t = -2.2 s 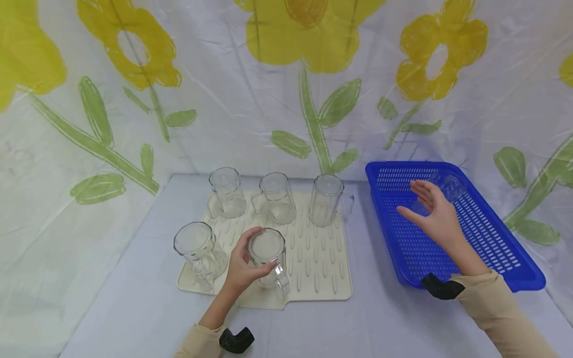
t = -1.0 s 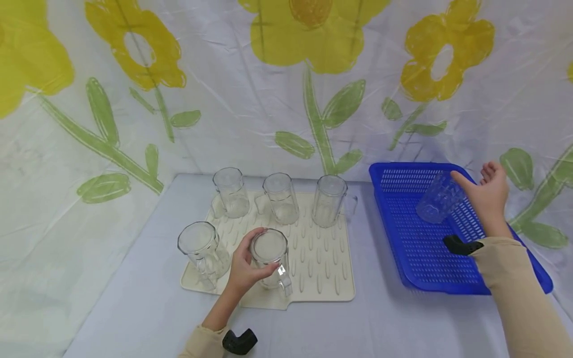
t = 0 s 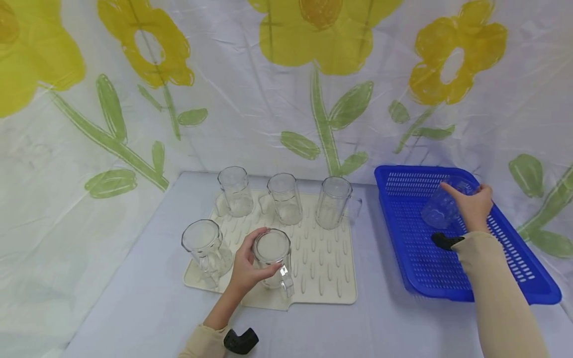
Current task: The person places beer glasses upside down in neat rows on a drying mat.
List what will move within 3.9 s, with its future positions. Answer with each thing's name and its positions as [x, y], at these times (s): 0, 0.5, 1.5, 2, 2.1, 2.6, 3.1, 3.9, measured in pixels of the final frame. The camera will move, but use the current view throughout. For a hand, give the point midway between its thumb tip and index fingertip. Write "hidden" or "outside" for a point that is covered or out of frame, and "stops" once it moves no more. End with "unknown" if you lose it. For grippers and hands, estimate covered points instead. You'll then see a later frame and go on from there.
clear beer glass with handle: [447, 203] [446, 203] [446, 207] [443, 196] [442, 195] [436, 188] [427, 189] [402, 208]
right hand: [461, 185] [458, 186] [460, 190] [461, 175] [459, 172] [452, 164] [442, 166] [413, 186]

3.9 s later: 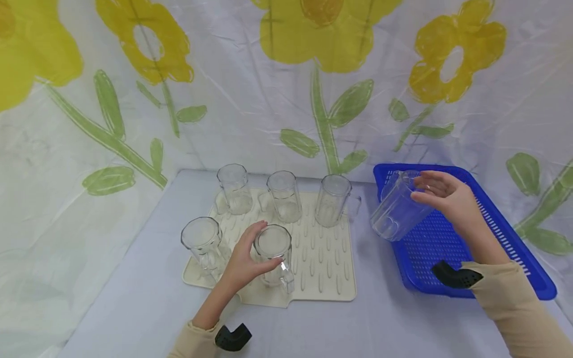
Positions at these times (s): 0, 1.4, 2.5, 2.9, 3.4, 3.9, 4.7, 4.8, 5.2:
clear beer glass with handle: [401, 206] [366, 244] [353, 257] [350, 259] [348, 261] [349, 264] [350, 247] [349, 246] [343, 242]
left hand: [270, 241] [268, 243] [321, 286] [336, 286] [334, 281] [328, 280] [307, 243] [306, 241] [314, 223]
right hand: [413, 184] [368, 221] [360, 234] unknown

